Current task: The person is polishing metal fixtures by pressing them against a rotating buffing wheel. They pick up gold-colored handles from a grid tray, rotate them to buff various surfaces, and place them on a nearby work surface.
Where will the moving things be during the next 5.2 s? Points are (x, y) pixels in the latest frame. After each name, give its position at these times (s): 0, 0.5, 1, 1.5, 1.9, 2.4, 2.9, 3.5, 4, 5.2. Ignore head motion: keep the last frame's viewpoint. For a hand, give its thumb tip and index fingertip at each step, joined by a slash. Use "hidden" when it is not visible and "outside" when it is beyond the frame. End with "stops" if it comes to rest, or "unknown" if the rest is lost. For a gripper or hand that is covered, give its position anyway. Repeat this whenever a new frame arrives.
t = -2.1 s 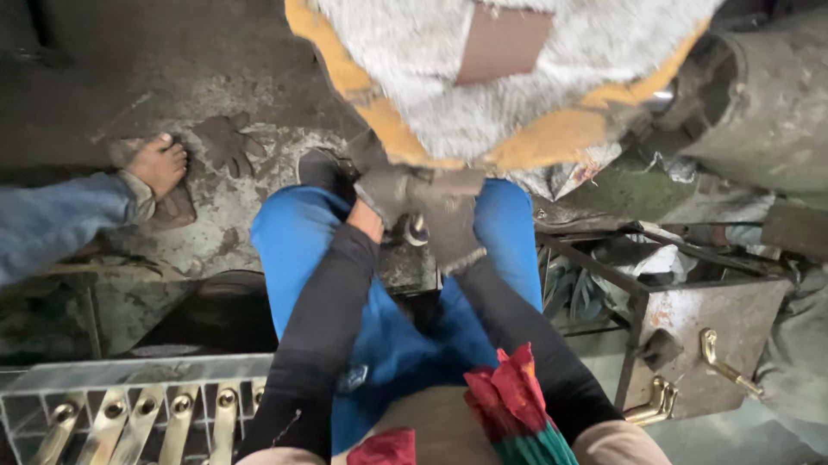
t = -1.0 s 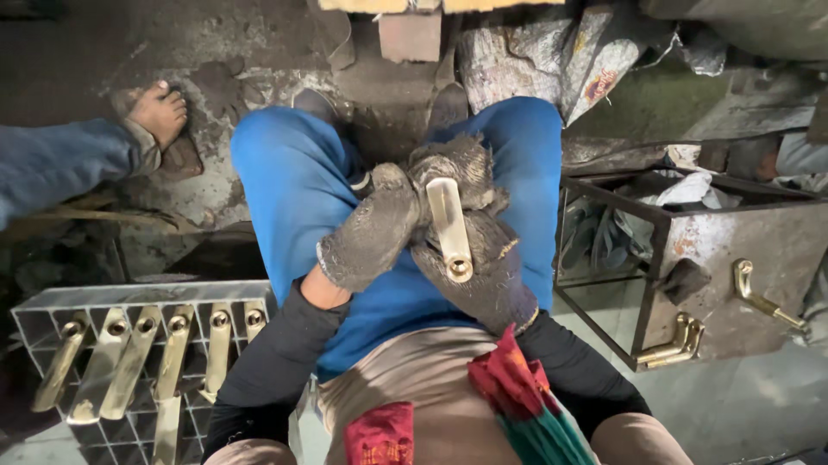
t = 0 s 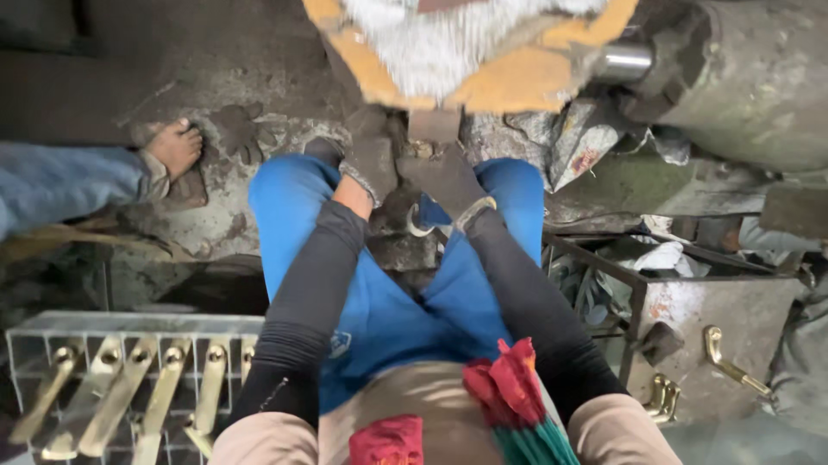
gold metal lever handle: (422, 150) (462, 306) (459, 298) (465, 288) (489, 299) (502, 293) (485, 265) outside outside hidden
left hand: (394, 159)/(395, 140) (403, 283)/(417, 259) (409, 278)/(425, 256) (417, 275)/(430, 249) (439, 270)/(457, 252) (454, 260)/(476, 239) (447, 343)/(414, 272) (154, 447)/(128, 431) (170, 458)/(128, 450) (111, 462)/(108, 441)
right hand: (413, 175)/(404, 169) (435, 331)/(449, 289) (424, 331)/(435, 281) (426, 325)/(440, 300) (453, 333)/(493, 277) (459, 322)/(488, 300) (427, 282)/(418, 254) (371, 263)/(365, 268) (386, 249)/(385, 257) (384, 244)/(383, 250)

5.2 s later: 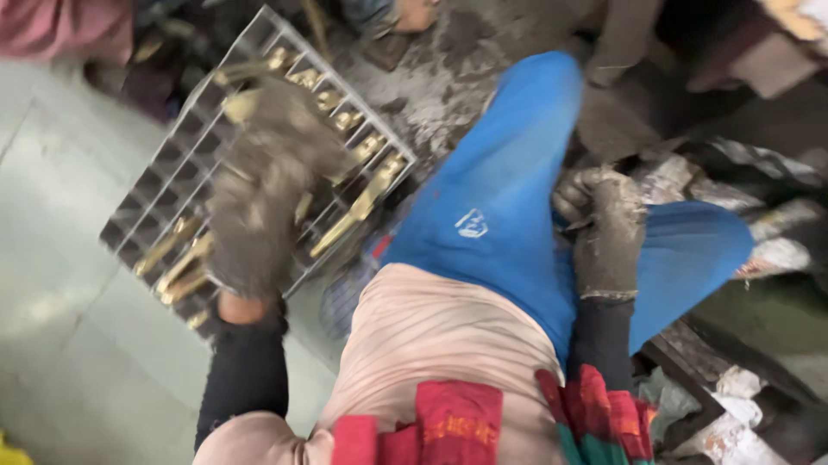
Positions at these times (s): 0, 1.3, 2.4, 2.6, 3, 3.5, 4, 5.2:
gold metal lever handle: hidden hidden outside outside (784, 274) (713, 174) (722, 182) (706, 193)
left hand: (295, 169)/(298, 155) (558, 215)/(579, 201) (609, 281)/(635, 256) (642, 308)/(670, 285) (681, 242)/(672, 241) (660, 171)/(681, 164) (653, 197)/(670, 182) (664, 189)/(634, 180)
right hand: (600, 175)/(593, 180) (603, 232)/(628, 223) outside outside (629, 303)/(677, 286) (637, 191)/(635, 190) (641, 201)/(639, 197) (607, 228)/(618, 209)

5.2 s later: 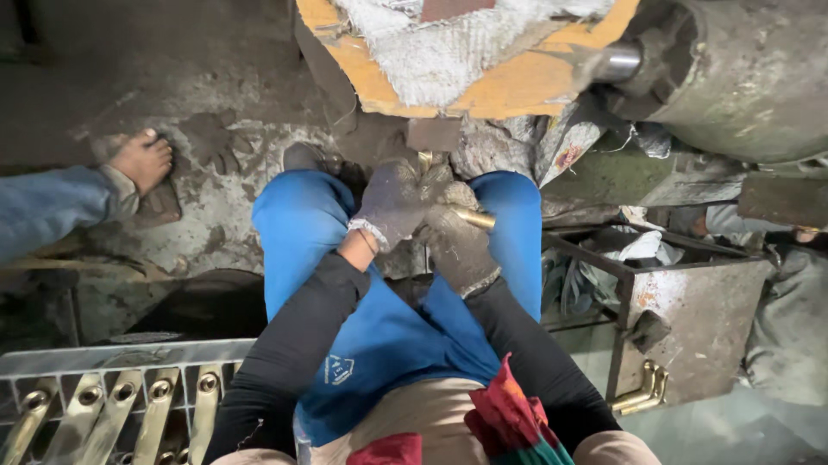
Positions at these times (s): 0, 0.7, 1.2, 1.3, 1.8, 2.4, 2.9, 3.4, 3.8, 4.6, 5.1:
gold metal lever handle: (458, 207) (455, 194) (498, 349) (499, 347) (453, 229) (460, 200) (456, 291) (456, 310) (437, 260) (406, 197) (431, 274)
left hand: (445, 185)/(423, 186) (435, 170)/(433, 164) (498, 358)/(504, 289) (493, 361)/(502, 287) (448, 209)/(436, 215) (417, 176)/(423, 173) (488, 365)/(450, 280) (439, 360)/(439, 325) (422, 293)/(411, 266) (404, 208)/(397, 191) (412, 306)/(406, 289)
right hand: (435, 232)/(431, 213) (408, 216)/(412, 207) (459, 338)/(454, 326) (460, 340)/(454, 326) (433, 265)/(416, 241) (422, 206)/(416, 195) (464, 292)/(458, 260) (470, 297)/(465, 264) (432, 234)/(431, 223) (409, 178)/(407, 167) (441, 237)/(444, 217)

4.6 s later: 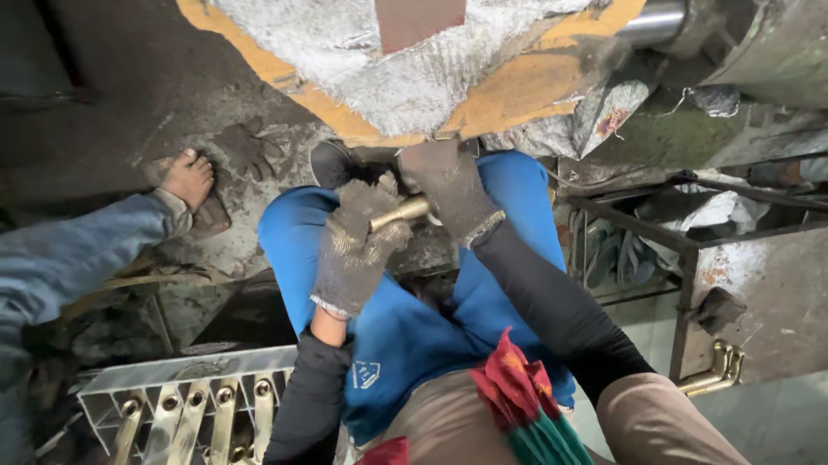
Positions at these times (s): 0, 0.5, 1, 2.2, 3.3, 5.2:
gold metal lever handle: (408, 209) (435, 293) (457, 342) (406, 199) (527, 390) (531, 343)
left hand: (401, 229)/(391, 213) (419, 329)/(410, 313) (423, 371)/(428, 363) (388, 214)/(391, 203) (513, 408)/(519, 400) (479, 398)/(472, 370)
right hand: (414, 184)/(410, 173) (441, 254)/(443, 232) (460, 340)/(474, 320) (396, 161)/(400, 154) (575, 360)/(578, 340) (599, 307)/(595, 294)

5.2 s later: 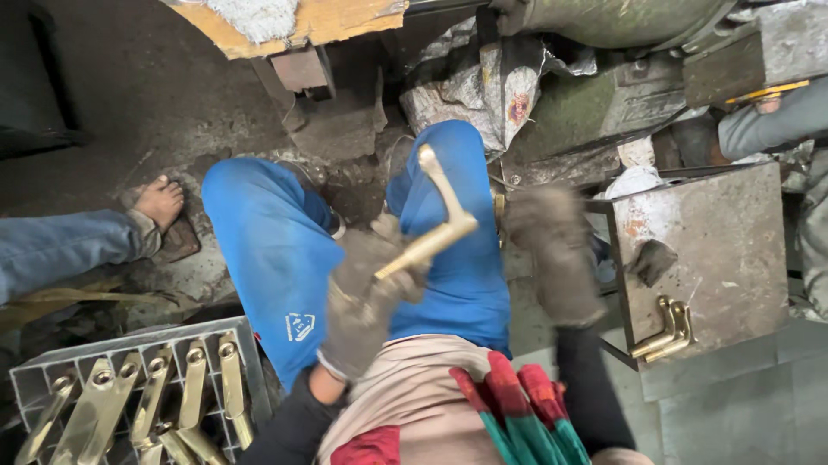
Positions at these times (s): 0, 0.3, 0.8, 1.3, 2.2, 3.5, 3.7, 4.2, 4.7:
gold metal lever handle: (448, 226) (449, 232) (383, 185) (381, 162) (334, 150) (350, 221) (325, 175) (326, 148) (337, 140)
left hand: (403, 282)/(398, 263) (367, 232)/(372, 208) (356, 149)/(369, 155) (361, 152)/(382, 150) (321, 125)/(330, 124) (299, 184)/(301, 168) (275, 127)/(275, 126) (298, 118)/(299, 109) (307, 117)/(320, 117)
right hand: (536, 235)/(532, 228) (447, 248)/(420, 217) (380, 180)/(363, 167) (365, 161)/(353, 145) (331, 138)/(316, 137) (376, 205)/(373, 172) (354, 164)/(350, 155) (369, 123)/(341, 139) (377, 131)/(355, 129)

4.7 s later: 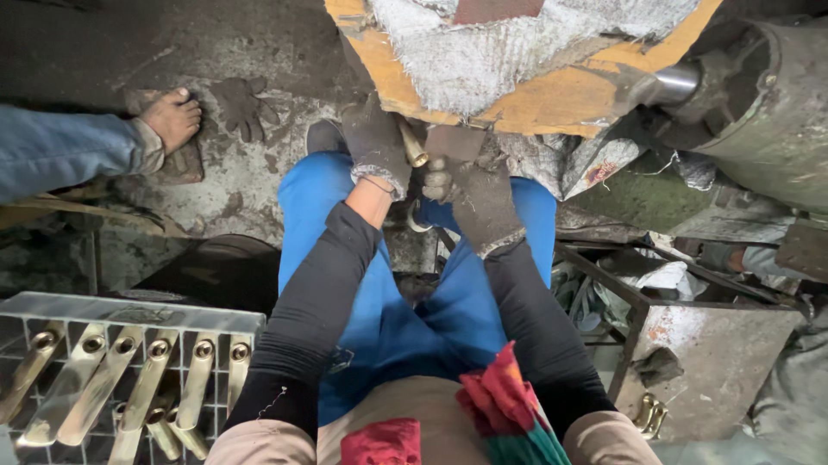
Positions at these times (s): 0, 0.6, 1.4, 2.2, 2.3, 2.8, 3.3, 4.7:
gold metal lever handle: (413, 147) (421, 160) (459, 392) (406, 220) (399, 190) (392, 154) (408, 261) (408, 269)
left hand: (386, 104)/(399, 110) (402, 106)/(413, 115) (409, 366)/(419, 334) (386, 155)/(381, 146) (382, 123)/(376, 113) (371, 81)/(367, 71) (399, 189)/(388, 164) (398, 204)/(397, 194)
right hand: (466, 165)/(442, 151) (449, 173)/(447, 158) (498, 352)/(502, 317) (467, 210)/(450, 196) (454, 193)/(442, 175) (459, 158)/(431, 154) (461, 256)/(463, 225) (453, 264)/(458, 230)

